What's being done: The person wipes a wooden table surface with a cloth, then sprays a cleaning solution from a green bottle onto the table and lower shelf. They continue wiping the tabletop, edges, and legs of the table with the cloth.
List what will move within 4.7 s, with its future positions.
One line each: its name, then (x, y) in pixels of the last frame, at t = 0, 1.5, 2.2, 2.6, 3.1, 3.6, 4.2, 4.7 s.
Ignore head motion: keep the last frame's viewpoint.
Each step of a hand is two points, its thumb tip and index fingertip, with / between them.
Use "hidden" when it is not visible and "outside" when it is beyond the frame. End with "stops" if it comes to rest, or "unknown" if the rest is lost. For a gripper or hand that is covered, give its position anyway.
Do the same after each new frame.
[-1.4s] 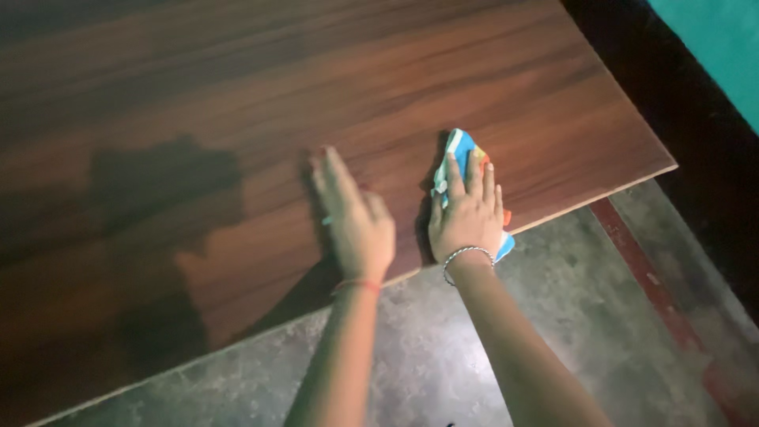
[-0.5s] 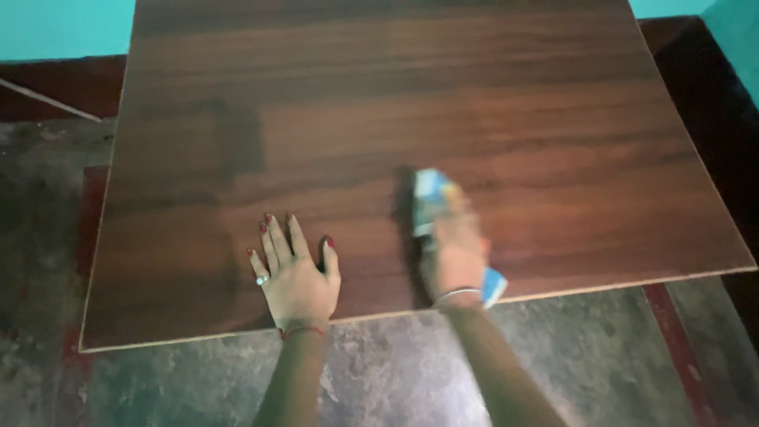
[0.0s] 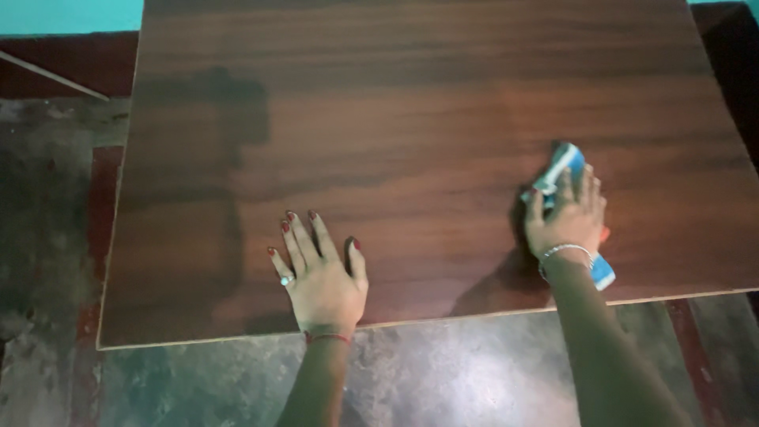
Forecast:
blue multicolored striped cloth: (567, 199) (570, 234) (415, 255) (390, 253) (319, 269) (189, 299) (338, 198) (178, 208)
left hand: (351, 242)/(309, 213) (361, 232)/(318, 202) (356, 245)/(315, 212) (345, 248)/(300, 214) (122, 272)/(122, 294) (120, 276)/(117, 304) (123, 279)/(105, 297) (117, 281)/(109, 301)
right hand: (538, 192)/(570, 168) (547, 245)/(570, 211) (388, 271)/(411, 230) (357, 266)/(385, 225) (293, 280)/(315, 238) (171, 325)/(157, 276) (309, 201)/(337, 169) (146, 226)/(150, 183)

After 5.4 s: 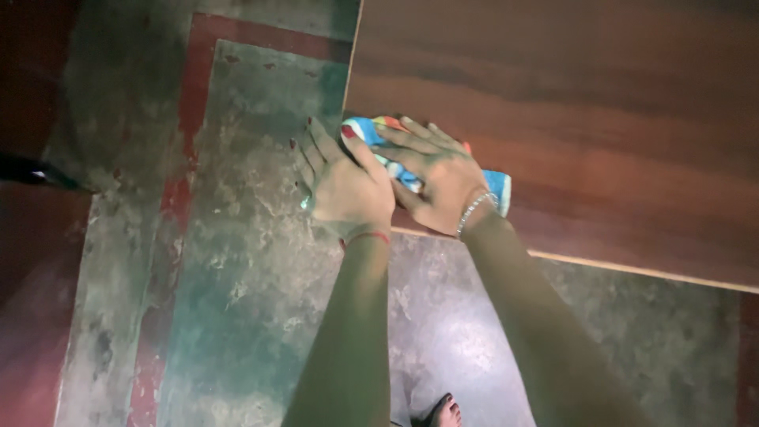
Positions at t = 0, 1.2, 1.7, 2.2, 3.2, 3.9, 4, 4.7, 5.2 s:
blue multicolored striped cloth: (415, 160) (422, 49) (397, 110) (449, 180) (624, 209) (629, 180) (639, 180) outside (675, 182)
left hand: (352, 135)/(311, 120) (366, 136)/(346, 136) (377, 126)/(337, 104) (380, 117)/(328, 101) (522, 135)/(476, 94) (526, 147)/(483, 105) (525, 147)/(483, 106) (528, 141)/(490, 100) (520, 133)/(483, 94)
right hand: (395, 186)/(381, 146) (391, 63)/(386, 15) (372, 126)/(359, 84) (403, 212)/(393, 163) (613, 246)/(620, 197) (590, 198)/(603, 149) (604, 203)/(618, 155) outside (645, 190)/(657, 146)

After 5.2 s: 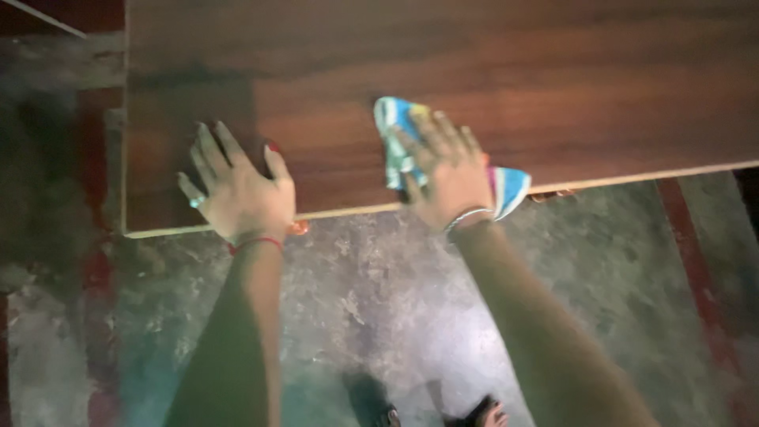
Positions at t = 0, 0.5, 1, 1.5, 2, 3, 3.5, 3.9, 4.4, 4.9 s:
blue multicolored striped cloth: (429, 157) (575, 126) (608, 119) (726, 117) (560, 131) (748, 80) (721, 131) (622, 123) (624, 128) outside
left hand: (270, 151)/(215, 125) (253, 126)/(204, 99) (503, 94)/(455, 66) (511, 118)/(467, 83) (514, 128)/(474, 91) (517, 109)/(476, 78) (517, 112)/(474, 78) (527, 103)/(497, 61) (524, 144)/(490, 95) outside
right hand: (408, 172)/(397, 128) (552, 144)/(551, 99) (591, 140)/(591, 96) (709, 144)/(723, 97) (523, 141)/(518, 104) (731, 84)/(756, 57) (695, 140)/outside (588, 146)/(653, 108) (620, 137)/(635, 93) unknown

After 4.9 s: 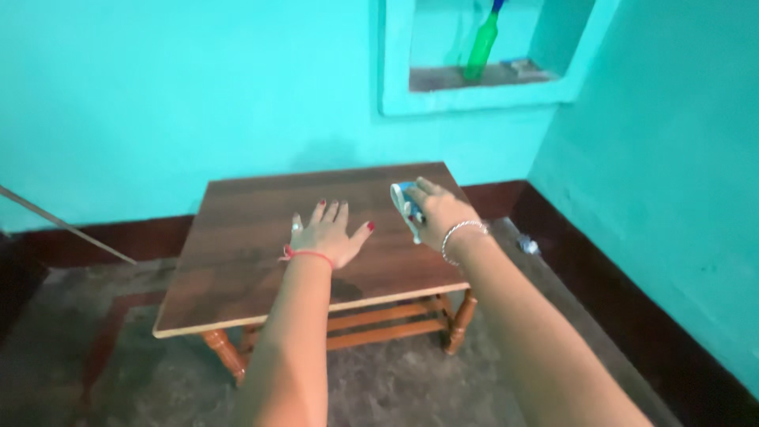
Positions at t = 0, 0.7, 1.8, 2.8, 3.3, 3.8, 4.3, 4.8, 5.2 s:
blue multicolored striped cloth: (409, 209) (636, 37) outside (700, 5) (624, 3) (569, 9) (520, 25) (499, 32) (493, 32)
green spray bottle with blue nozzle: (483, 44) (483, 44) (483, 44) (483, 44) (483, 44) (483, 44) (483, 44) (467, 26) (475, 29)
left hand: (370, 225)/(341, 200) (467, 68)/(413, 45) (654, 33)/(591, 15) (588, 19)/(556, 5) (532, 15)/(506, 3) (502, 22)/(488, 13) (478, 20)/(470, 20) (472, 23)/(448, 4) (483, 13)/outside
right hand: (415, 223)/(408, 187) (635, 30)/outside outside (702, 7)/outside (623, 7)/outside (571, 12)/outside (519, 24)/(514, 14) (498, 32)/(493, 21) (494, 36)/(489, 23)

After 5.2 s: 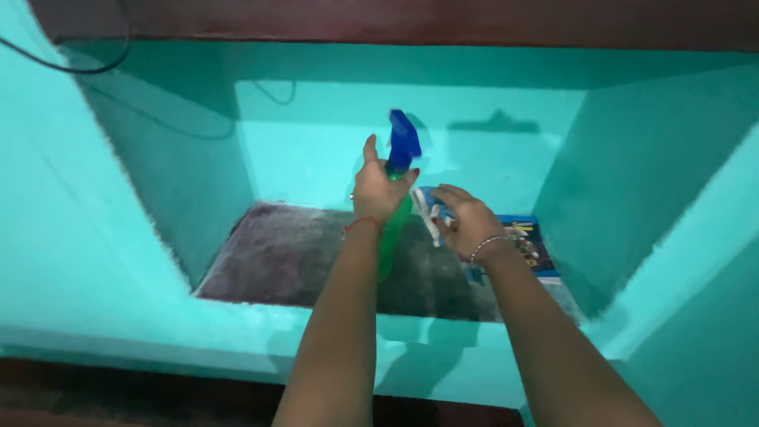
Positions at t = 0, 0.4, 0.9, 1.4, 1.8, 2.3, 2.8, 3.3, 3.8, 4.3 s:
blue multicolored striped cloth: (438, 216) (443, 215) (457, 218) (423, 230) (321, 273) outside hidden hidden hidden hidden
green spray bottle with blue nozzle: (396, 204) (403, 218) (391, 243) (330, 310) (201, 411) outside outside hidden hidden hidden
left hand: (415, 175)/(369, 137) (421, 184)/(409, 158) (409, 183)/(392, 166) (339, 229)/(309, 187) (204, 304)/(156, 254) outside outside unknown
right hand: (439, 224)/(432, 194) (443, 221)/(439, 190) (458, 222)/(452, 189) (431, 239)/(414, 200) (328, 278)/(301, 233) outside/(75, 404) unknown

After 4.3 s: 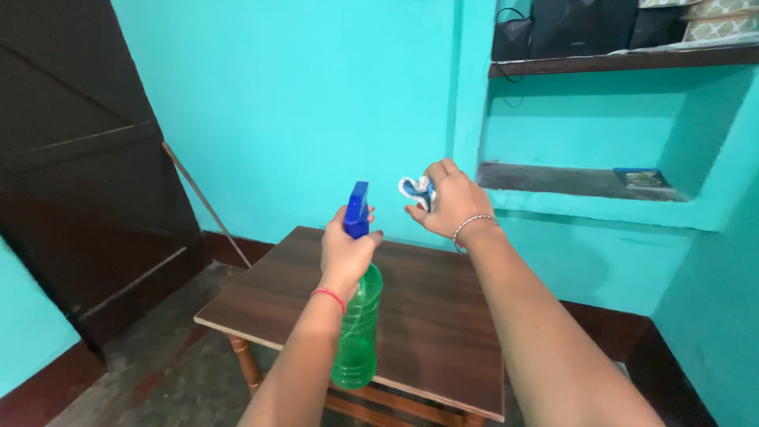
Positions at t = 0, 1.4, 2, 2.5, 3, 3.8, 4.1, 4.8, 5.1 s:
blue multicolored striped cloth: (419, 192) (380, 223) (405, 264) (404, 316) (410, 313) (450, 369) (522, 391) (505, 398) (464, 374)
green spray bottle with blue nozzle: (361, 294) (276, 278) (300, 317) (320, 344) (315, 374) (366, 409) outside (420, 426) (383, 416)
left hand: (379, 233)/(370, 211) (301, 234)/(300, 216) (324, 280)/(323, 262) (336, 322)/(338, 303) (330, 350)/(331, 332) (388, 383)/(390, 375) (450, 413)/(450, 406) (441, 388)/(440, 385) (402, 378)/(400, 378)
right hand: (414, 210)/(428, 182) (384, 213)/(390, 194) (407, 261)/(418, 252) (409, 310)/(414, 298) (411, 317)/(425, 305) (442, 383)/(452, 361) (509, 395)/(535, 398) (498, 398)/(515, 395) (459, 376)/(479, 368)

